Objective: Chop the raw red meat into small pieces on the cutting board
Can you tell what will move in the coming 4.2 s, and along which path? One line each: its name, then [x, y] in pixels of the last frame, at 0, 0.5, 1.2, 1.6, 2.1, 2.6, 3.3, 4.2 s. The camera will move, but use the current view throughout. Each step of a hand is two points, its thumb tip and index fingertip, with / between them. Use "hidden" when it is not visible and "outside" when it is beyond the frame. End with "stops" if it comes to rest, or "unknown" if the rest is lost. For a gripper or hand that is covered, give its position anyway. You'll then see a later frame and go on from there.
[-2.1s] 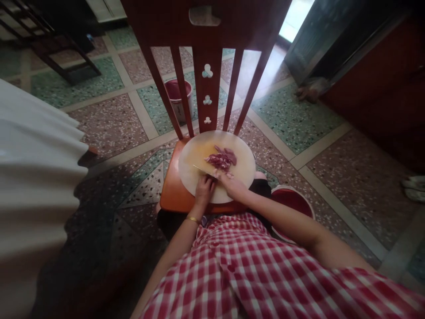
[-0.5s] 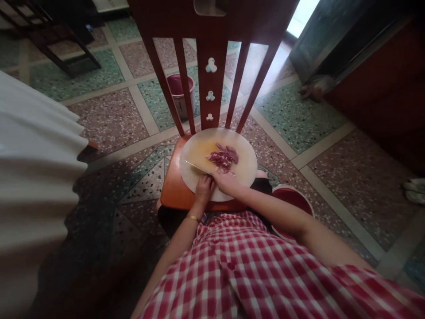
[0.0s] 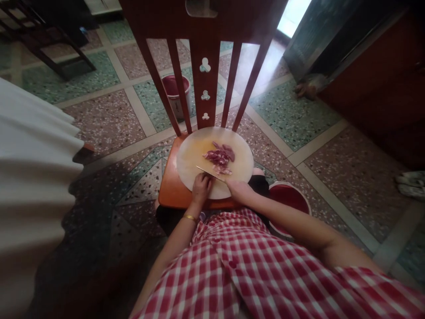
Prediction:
kitchen knife: [211, 174] [203, 171] [192, 166] [213, 171] [197, 171] [209, 171] [208, 175] [202, 174]
right hand: [231, 188]/[225, 183] [222, 181]/[215, 173] [211, 176]/[208, 173] [233, 185]/[224, 173] [214, 179]/[209, 173] [230, 186]/[221, 176] [225, 187]/[219, 179] [221, 184]/[213, 175]

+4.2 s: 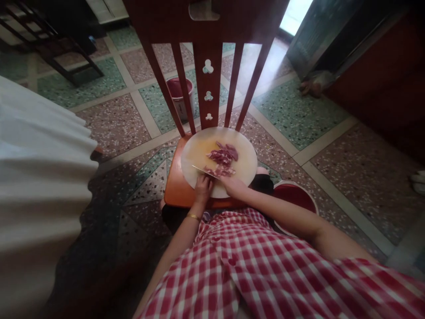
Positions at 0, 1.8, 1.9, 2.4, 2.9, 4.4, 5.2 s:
kitchen knife: [207, 173] [208, 173] [217, 174] [199, 170] [212, 172] [194, 170] [202, 172]
right hand: [225, 183]/[218, 174] [227, 185]/[218, 176] [234, 187]/[226, 177] [216, 180]/[209, 173] [233, 186]/[226, 179] [212, 180]/[206, 172] [219, 184]/[214, 177]

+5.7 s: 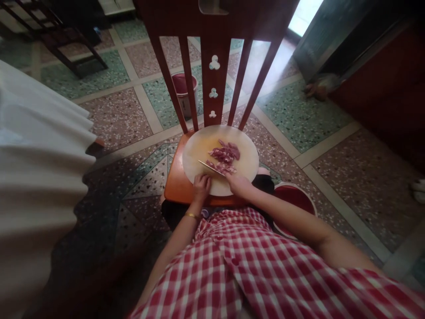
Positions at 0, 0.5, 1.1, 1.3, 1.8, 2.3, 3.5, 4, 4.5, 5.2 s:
kitchen knife: [212, 168] [211, 172] [209, 175] [203, 173] [212, 172] [196, 170] [200, 170] [206, 168] [211, 166] [203, 172]

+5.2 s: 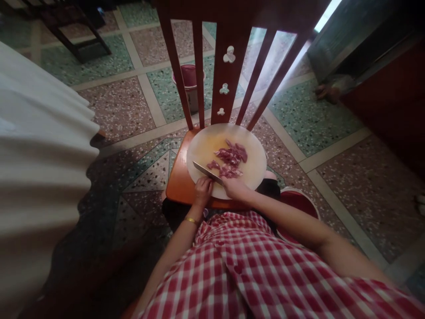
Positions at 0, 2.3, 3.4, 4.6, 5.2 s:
kitchen knife: [208, 173] [233, 160] [232, 162] [219, 168] [225, 166]
piece of raw red meat: hidden [223, 150] [218, 172] stops
left hand: [211, 182]/[213, 181] [217, 157]/[216, 154] [216, 170]/[213, 168] [220, 176]/[222, 170] [221, 175]/[223, 171]
right hand: [225, 185]/[221, 182] [244, 173]/[241, 167] [244, 177]/[241, 168] [238, 183]/[231, 178] [243, 182]/[237, 178]

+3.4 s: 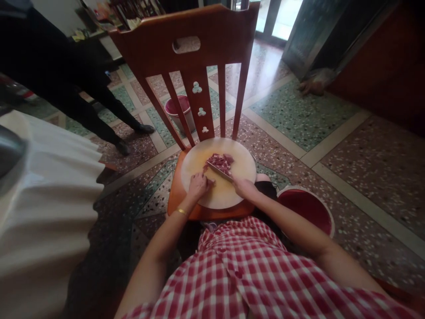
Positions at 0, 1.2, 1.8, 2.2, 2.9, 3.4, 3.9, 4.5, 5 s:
kitchen knife: [220, 172] [210, 180] [215, 177] [202, 179] [210, 182] [216, 178] [205, 179] [212, 181] [197, 179]
left hand: [209, 182]/[206, 181] [213, 188]/[214, 182] [214, 186]/[215, 182] [212, 188]/[214, 181] [212, 187]/[214, 185] [213, 187]/[213, 183] [212, 187]/[213, 184] stops
right hand: [234, 184]/[231, 177] [228, 191]/[223, 187] [234, 189]/[229, 186] [219, 187]/[214, 181] [229, 191]/[222, 184] [232, 189]/[225, 183] [222, 188]/[218, 186] [232, 192]/[226, 187] [215, 187]/[212, 184]

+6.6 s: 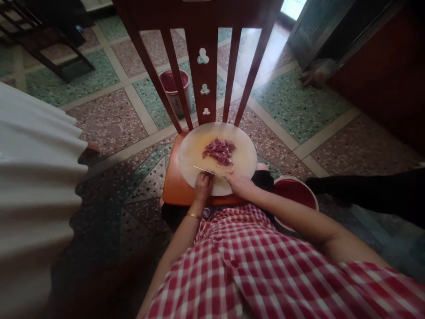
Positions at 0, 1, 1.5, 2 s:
right hand: [232, 183]/[226, 179] [230, 180]/[225, 178] [228, 176]/[218, 168] unknown

